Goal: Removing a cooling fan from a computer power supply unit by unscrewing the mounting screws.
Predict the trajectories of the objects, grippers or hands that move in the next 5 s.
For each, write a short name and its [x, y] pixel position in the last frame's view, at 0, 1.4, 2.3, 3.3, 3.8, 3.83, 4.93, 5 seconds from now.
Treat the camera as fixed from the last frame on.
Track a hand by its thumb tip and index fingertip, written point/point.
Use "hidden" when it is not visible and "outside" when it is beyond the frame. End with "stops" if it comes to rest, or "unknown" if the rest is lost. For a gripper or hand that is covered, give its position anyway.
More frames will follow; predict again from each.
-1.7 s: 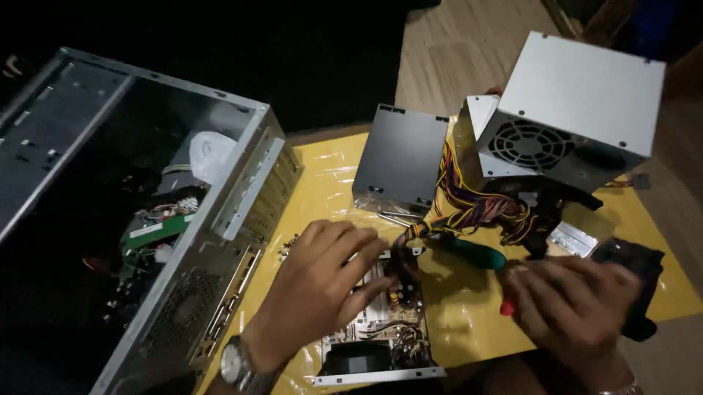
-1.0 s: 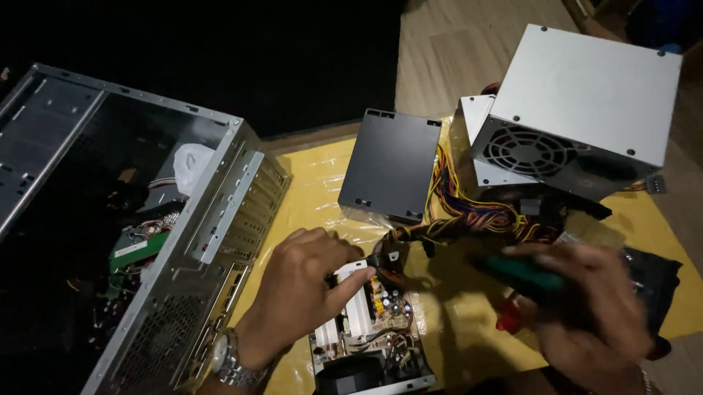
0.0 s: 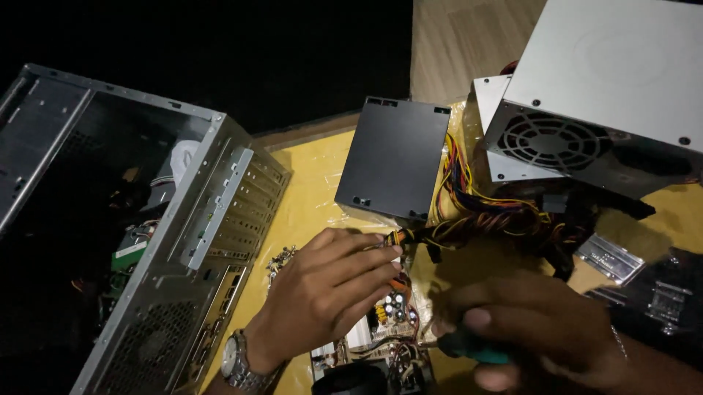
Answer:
green-handled screwdriver: [472, 347] [425, 369] hidden hidden hidden hidden [405, 394] outside
open power supply unit with fan: [371, 335] [383, 342] [385, 307] [374, 297] [379, 301] stops
left hand: [399, 290]/[402, 268] [403, 295]/[406, 281] [410, 362]/[364, 370] [409, 359]/[382, 368] [408, 361]/[372, 371] [406, 360]/[372, 373] [411, 358]/[397, 356] [408, 352]/[395, 355]
right hand: [475, 379]/[468, 320] outside/[408, 378] outside outside/[379, 378] outside/[385, 380] outside/[382, 388] [436, 389]/[392, 372] [440, 394]/[377, 376]

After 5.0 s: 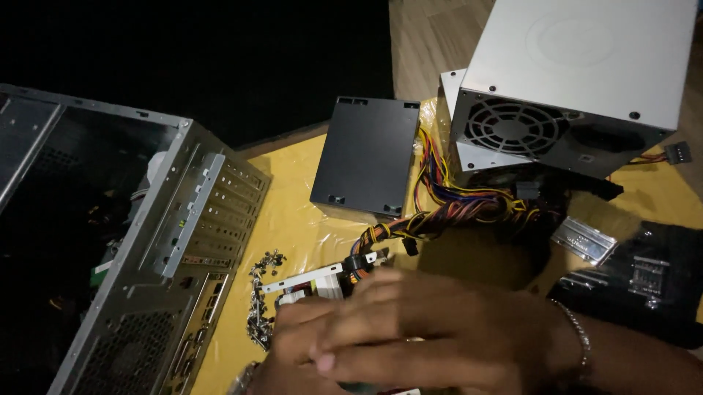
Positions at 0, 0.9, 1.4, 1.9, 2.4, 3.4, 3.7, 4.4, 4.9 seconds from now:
green-handled screwdriver: [360, 386] [367, 343] [378, 333] [496, 265] [550, 203] [413, 243] [404, 244] [396, 250] [393, 251]
open power supply unit with fan: [327, 290] [327, 290] [327, 290] [327, 290] [327, 290] [351, 358] [345, 332] [343, 316] [342, 316]
left hand: [373, 344]/[364, 349] [383, 340]/[388, 318] [398, 348]/[391, 318] [412, 354]/[412, 311] [259, 311]/[256, 291] [340, 285]/[322, 254] [361, 276]/[345, 261] [357, 275]/[341, 259] [356, 276]/[339, 259]
right hand: [389, 378]/[330, 366] [371, 366]/[327, 316] [372, 357]/[352, 299] [512, 284]/[512, 205] [547, 200]/[551, 190] [395, 259]/[407, 218] [386, 265]/[404, 215] [381, 272]/[394, 222] [376, 268]/[391, 224]

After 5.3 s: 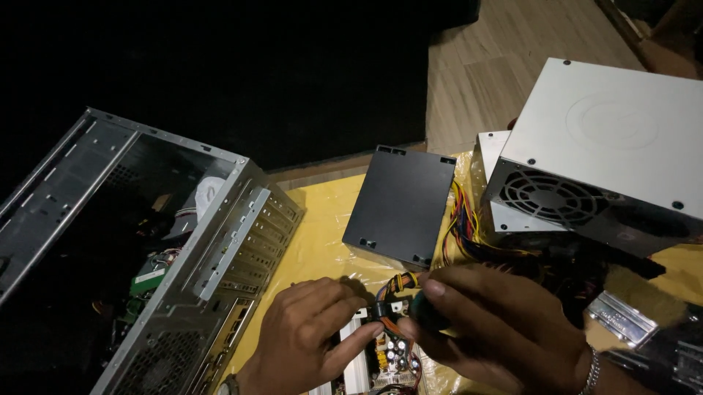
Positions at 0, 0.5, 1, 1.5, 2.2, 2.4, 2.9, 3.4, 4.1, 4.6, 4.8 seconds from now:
green-handled screwdriver: [426, 311] [421, 309] [398, 296] [399, 305] [404, 312] [405, 297] [397, 300] [393, 297] [400, 306] stops
left hand: [384, 325]/[369, 303] [383, 324]/[368, 305] [380, 318]/[369, 303] [390, 323]/[375, 306] [431, 325]/[425, 307] [428, 314]/[426, 295] [424, 325]/[414, 294] [419, 319]/[413, 299] [424, 330]/[416, 296] [427, 325]/[423, 287] [428, 321]/[420, 297]
right hand: [407, 325]/[430, 285] [392, 333]/[414, 300] [359, 301]/[401, 273] [395, 322]/[377, 272] [409, 325]/[395, 296] [402, 314]/[397, 286] [397, 318]/[393, 288] [395, 315]/[392, 281] [396, 326]/[395, 293] [395, 314]/[393, 283] [396, 323]/[396, 284]

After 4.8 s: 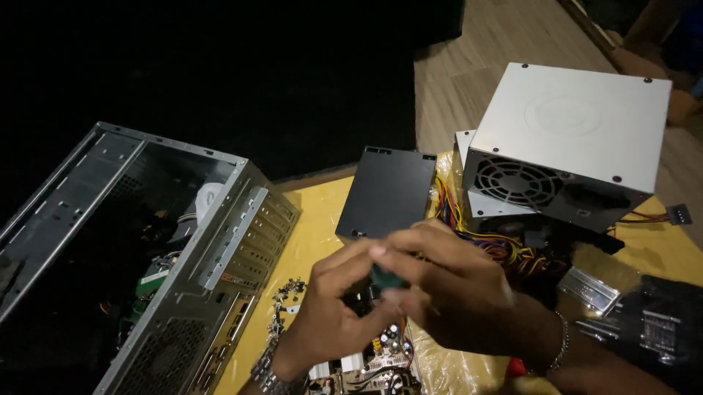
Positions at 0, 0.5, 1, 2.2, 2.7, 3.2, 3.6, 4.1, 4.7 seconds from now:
green-handled screwdriver: [386, 276] [387, 271] [423, 258] [523, 231] [388, 301] [257, 311] [270, 308] [281, 301] [251, 291]
left hand: [409, 293]/[403, 275] [404, 288]/[398, 282] [372, 292]/[397, 262] [278, 340]/[280, 331] [277, 340]/[273, 338] [238, 357]/[241, 368] [247, 365]/[247, 378] [275, 366]/[264, 383] [288, 366]/[278, 372]
right hand: [381, 294]/[379, 256] [382, 292]/[379, 249] [418, 281]/[435, 232] [573, 203]/[547, 202] [391, 302]/[389, 269] [275, 329]/[251, 284] [286, 320]/[266, 281] [296, 316]/[267, 277] [256, 306]/[250, 276]

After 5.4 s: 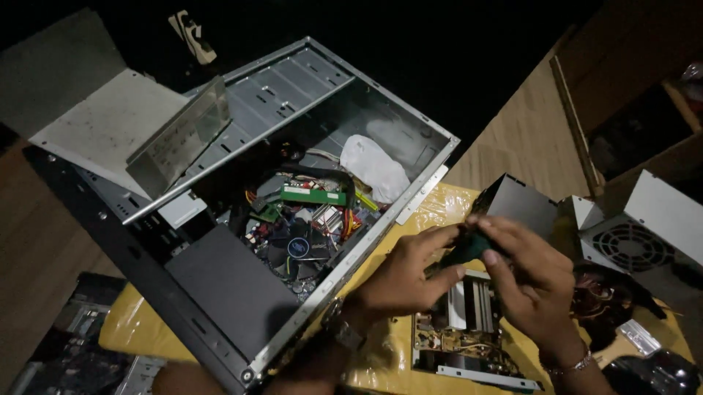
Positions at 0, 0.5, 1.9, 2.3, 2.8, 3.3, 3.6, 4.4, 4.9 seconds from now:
green-handled screwdriver: [468, 248] [471, 249] [505, 263] [506, 266] [498, 267] [494, 266] [487, 267] [492, 270] [568, 282]
open power supply unit with fan: [464, 327] [464, 327] [512, 332] [514, 337] stops
left hand: [464, 272]/[471, 227] [465, 273]/[472, 240] [511, 394]/[444, 275] [456, 295]/[462, 244] [481, 285]/[487, 265] [482, 284]/[483, 260] [484, 285]/[481, 257] [489, 290]/[485, 264] [450, 315]/[447, 295]
right hand: [480, 254]/[480, 226] [483, 255]/[486, 226] [492, 277]/[501, 244] [508, 273]/[509, 245] [505, 274]/[509, 244] [500, 276]/[505, 248] [487, 279]/[500, 247] [485, 284]/[501, 255] [564, 298]/[603, 261]

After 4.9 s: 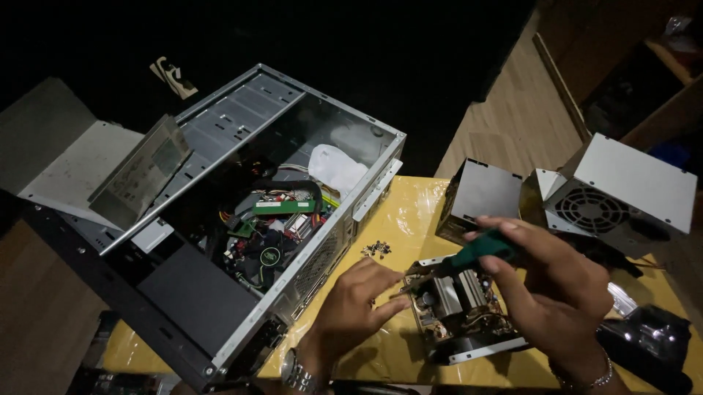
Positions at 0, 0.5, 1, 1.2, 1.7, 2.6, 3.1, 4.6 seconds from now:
green-handled screwdriver: [480, 250] [504, 292] [494, 314] [493, 313] [515, 354] [475, 316] [481, 321] [483, 308]
open power supply unit with fan: [461, 309] [461, 309] [445, 296] [446, 296] [448, 299] [443, 294] stops
left hand: [406, 299]/[406, 282] [381, 291]/[380, 274] [430, 368]/[420, 307] [431, 365]/[418, 309] [429, 365]/[416, 307] [441, 320]/[460, 299] [458, 334]/[474, 314] [467, 327]/[474, 302]
right hand: [482, 266]/[503, 226] [517, 299]/[532, 264] [512, 328]/[515, 286] [507, 332]/[510, 288] outside/[529, 337] [506, 329]/[500, 299] [517, 332]/[496, 300] [512, 315]/[505, 284]

